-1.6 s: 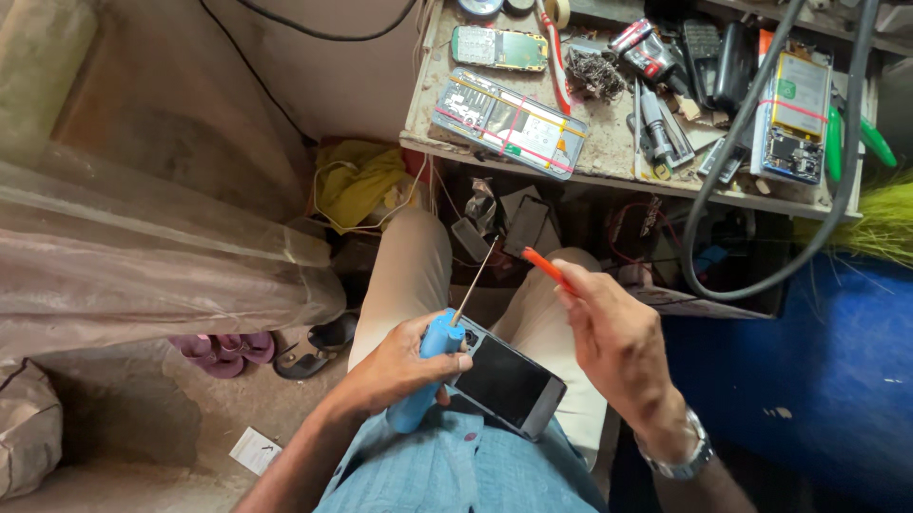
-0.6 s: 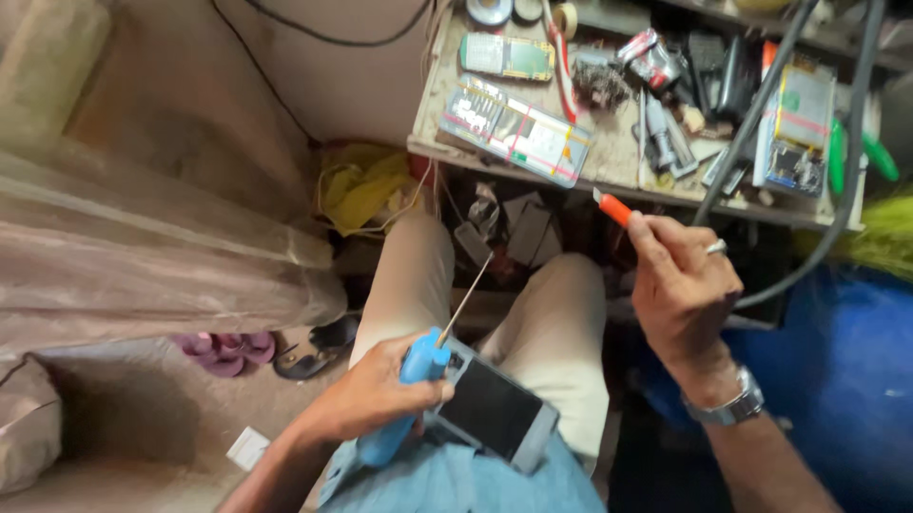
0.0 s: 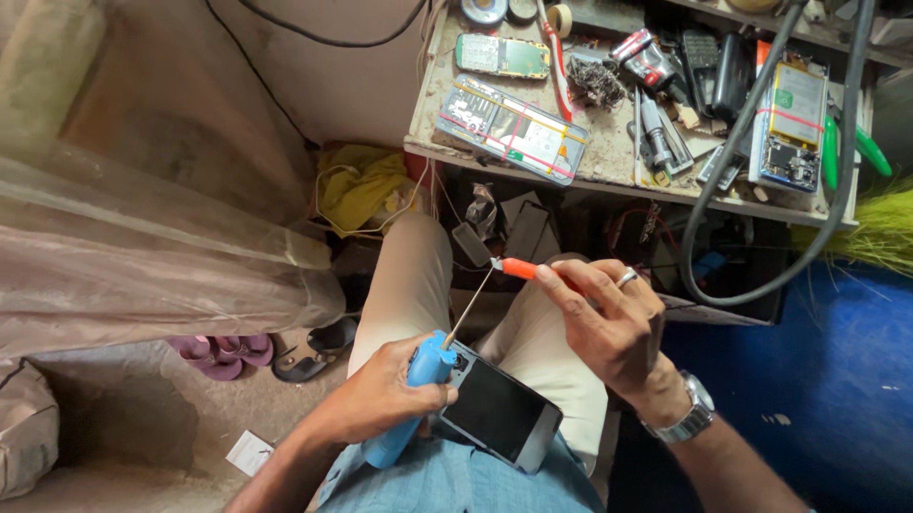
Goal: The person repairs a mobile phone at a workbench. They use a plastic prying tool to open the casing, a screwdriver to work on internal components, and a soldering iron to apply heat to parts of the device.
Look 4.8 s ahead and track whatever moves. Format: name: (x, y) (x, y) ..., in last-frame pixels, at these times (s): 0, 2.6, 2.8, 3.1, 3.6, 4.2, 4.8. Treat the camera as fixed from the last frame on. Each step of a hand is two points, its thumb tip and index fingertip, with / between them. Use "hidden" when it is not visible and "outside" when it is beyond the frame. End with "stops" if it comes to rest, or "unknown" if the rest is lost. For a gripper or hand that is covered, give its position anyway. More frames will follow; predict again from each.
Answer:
grey-blue smartphone with back cover off: (494, 405) hidden hidden (322, 238) (377, 247) (439, 257) (440, 259)
blue rotary tool with thin metal rod: (425, 378) hidden hidden (463, 302) (520, 310) (557, 347) (550, 343)
orange utility knife: (545, 275) hidden hidden (662, 123) stops
right hand: (576, 267)/(556, 250) (392, 200)/(398, 159) (387, 222)/(389, 187) (454, 282)/(441, 256) (515, 298)/(499, 276) (547, 337)/(541, 315) (538, 345)/(546, 318)

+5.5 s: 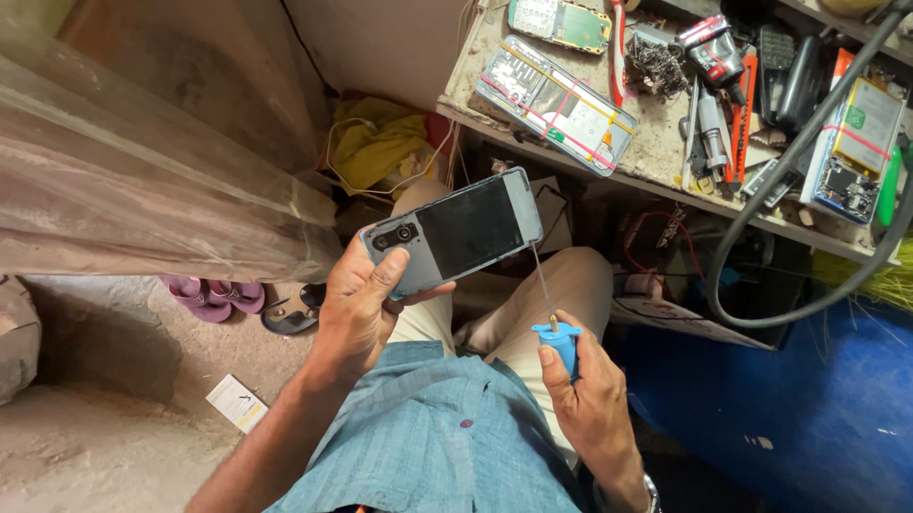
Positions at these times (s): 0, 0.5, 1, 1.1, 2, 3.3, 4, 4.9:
grey-blue smartphone with back cover off: (454, 234) (454, 233) (469, 215) (469, 215) (468, 204) (450, 206) stops
blue rotary tool with thin metal rod: (558, 345) (535, 349) (496, 353) (498, 350) (487, 354) (507, 348) (502, 352) (498, 365)
left hand: (396, 252)/(410, 230) (399, 252)/(412, 224) (414, 250)/(430, 218) (415, 248)/(430, 219) (415, 242)/(424, 210) (410, 234)/(438, 206) (408, 235)/(432, 212) (409, 235)/(429, 213)
right hand: (542, 348)/(558, 316) (519, 355)/(539, 318) (480, 363)/(503, 318) (478, 361)/(501, 317) (468, 367)/(493, 321) (483, 362)/(512, 314) (483, 363)/(512, 314) (480, 375)/(508, 323)

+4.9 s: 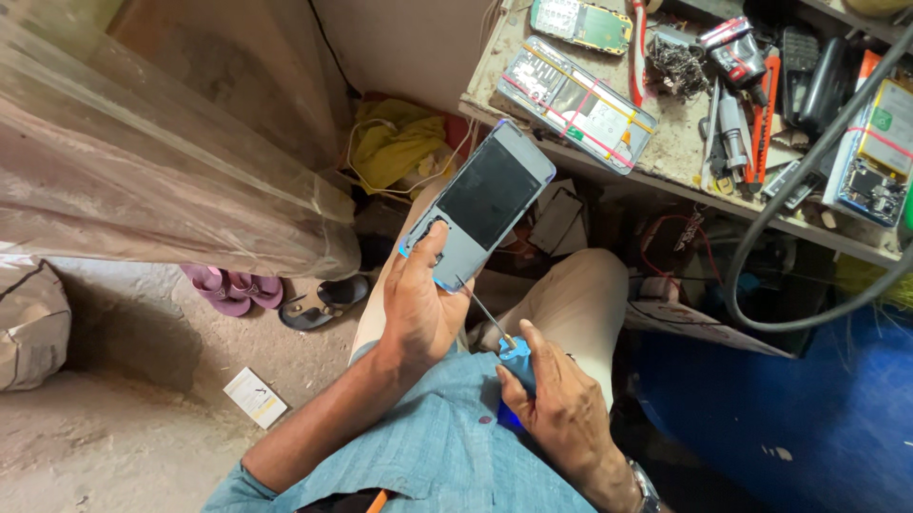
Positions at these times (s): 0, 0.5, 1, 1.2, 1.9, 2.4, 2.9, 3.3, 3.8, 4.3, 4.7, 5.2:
grey-blue smartphone with back cover off: (478, 204) (480, 205) (482, 205) (484, 204) (483, 208) (487, 211) (492, 219) (489, 219) (486, 244) (485, 290) (433, 274) (494, 316)
blue rotary tool with thin metal rod: (518, 359) (520, 364) (524, 367) (529, 365) (526, 365) (540, 353) (576, 324) (577, 326) (573, 354) (579, 364) (635, 371) (561, 340)
left hand: (433, 229)/(452, 208) (433, 228)/(452, 209) (437, 227)/(455, 207) (439, 226)/(458, 206) (433, 231)/(450, 215) (435, 231)/(448, 221) (439, 236)/(456, 218) (436, 236)/(454, 217) (461, 257)/(454, 209) (474, 325)/(485, 302) (421, 273)/(418, 266) (470, 253)/(489, 217)
right hand: (500, 369)/(528, 319) (504, 376)/(533, 324) (506, 383)/(535, 330) (510, 380)/(539, 329) (511, 376)/(540, 324) (522, 362)/(555, 313) (554, 332)/(594, 288) (559, 333)/(599, 289) (559, 360)/(562, 318) (566, 379)/(557, 338) (618, 378)/(596, 348) (528, 347)/(541, 307)

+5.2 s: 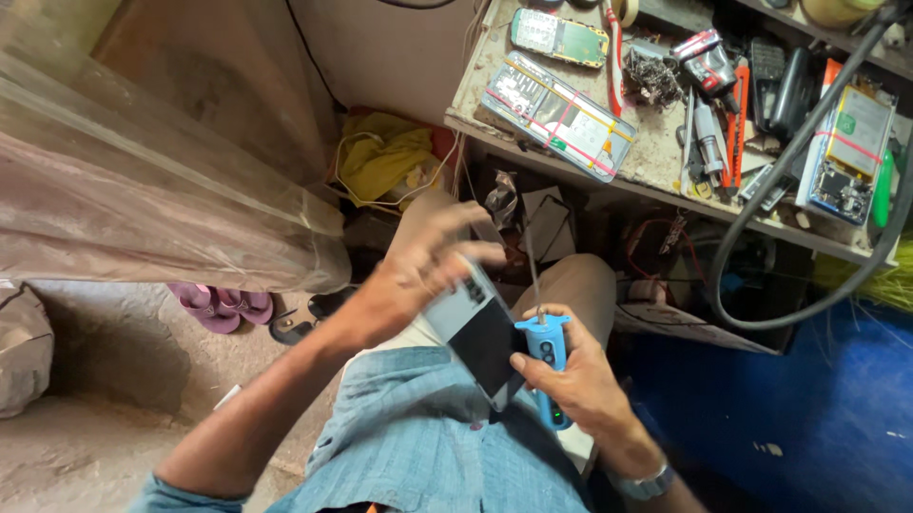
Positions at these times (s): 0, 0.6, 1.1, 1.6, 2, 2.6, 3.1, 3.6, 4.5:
grey-blue smartphone with back cover off: (478, 331) (449, 315) (467, 293) (432, 272) stops
blue rotary tool with thin metal rod: (546, 351) (563, 333) (572, 299) (571, 345) (579, 361) (576, 361) (571, 367) (573, 366) (564, 372)
left hand: (452, 270)/(470, 233) (447, 318)/(470, 280) (424, 364)/(458, 291) (400, 288)/(427, 262) (397, 293)/(427, 266) (394, 298)/(421, 265) stops
right hand: (515, 359)/(526, 319) (534, 325)/(542, 292) (551, 283)/(567, 254) (559, 347)/(562, 309) (563, 374)/(579, 323) (555, 378)/(574, 326) (554, 381)/(572, 328) (555, 381)/(574, 328) (545, 387)/(564, 330)

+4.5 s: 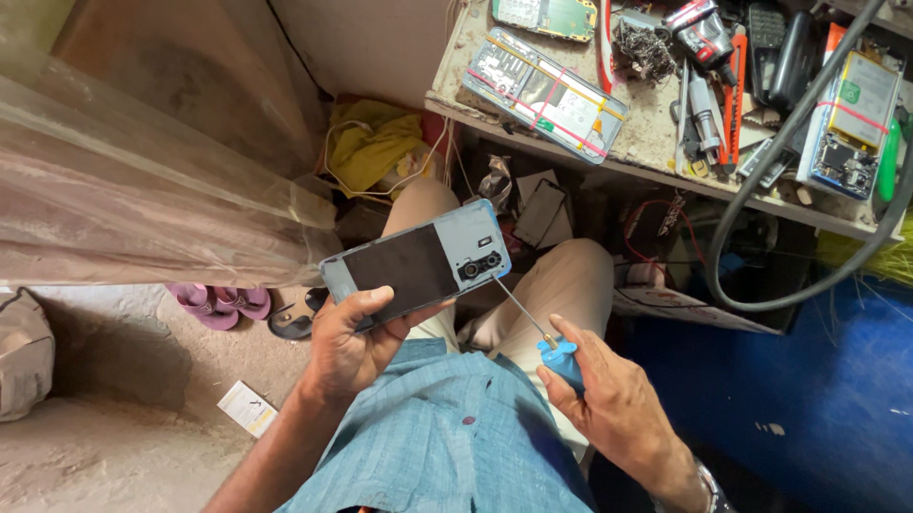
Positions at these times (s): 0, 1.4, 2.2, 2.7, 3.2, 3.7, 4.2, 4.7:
blue rotary tool with thin metal rod: (561, 359) (536, 362) (530, 358) (530, 353) (532, 350) (526, 352) (521, 348) (508, 351)
left hand: (380, 290)/(409, 255) (381, 291)/(409, 254) (386, 290)/(414, 254) (390, 290)/(418, 256) (392, 294)/(419, 258) (392, 296)/(420, 265) (395, 289)/(411, 253) (400, 286)/(410, 238)
right hand: (542, 374)/(560, 316) (514, 371)/(539, 318) (508, 366)/(533, 316) (508, 360)/(536, 310) (515, 355)/(538, 303) (510, 358)/(530, 306) (502, 358)/(524, 307) (491, 355)/(518, 304)

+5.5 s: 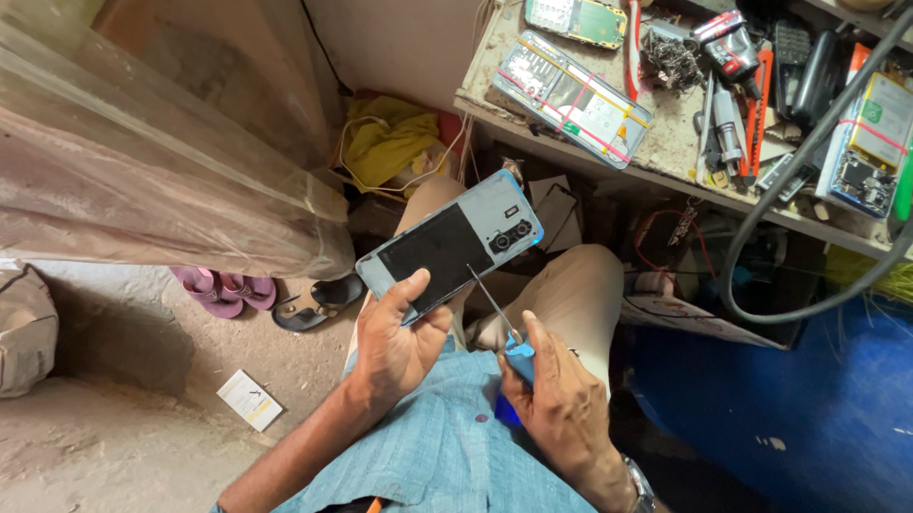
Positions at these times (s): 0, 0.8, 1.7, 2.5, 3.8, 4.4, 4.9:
grey-blue smartphone with back cover off: (449, 247) (447, 240) (447, 237) (451, 229) (450, 225) stops
blue rotary tool with thin metal rod: (521, 355) (522, 347) (523, 343) (494, 360) (522, 334) (505, 351) (513, 337)
left hand: (418, 275)/(435, 244) (420, 273)/(422, 248) (420, 269)/(428, 237) (419, 258)/(419, 210) (415, 249)/(435, 216) (415, 250)/(426, 208) (415, 251)/(428, 211)
right hand: (505, 354)/(537, 308) (502, 349)/(537, 302) (501, 348)/(532, 301) (483, 362)/(505, 310) (503, 337)/(535, 290) (490, 346)/(518, 299) (497, 339)/(528, 292)

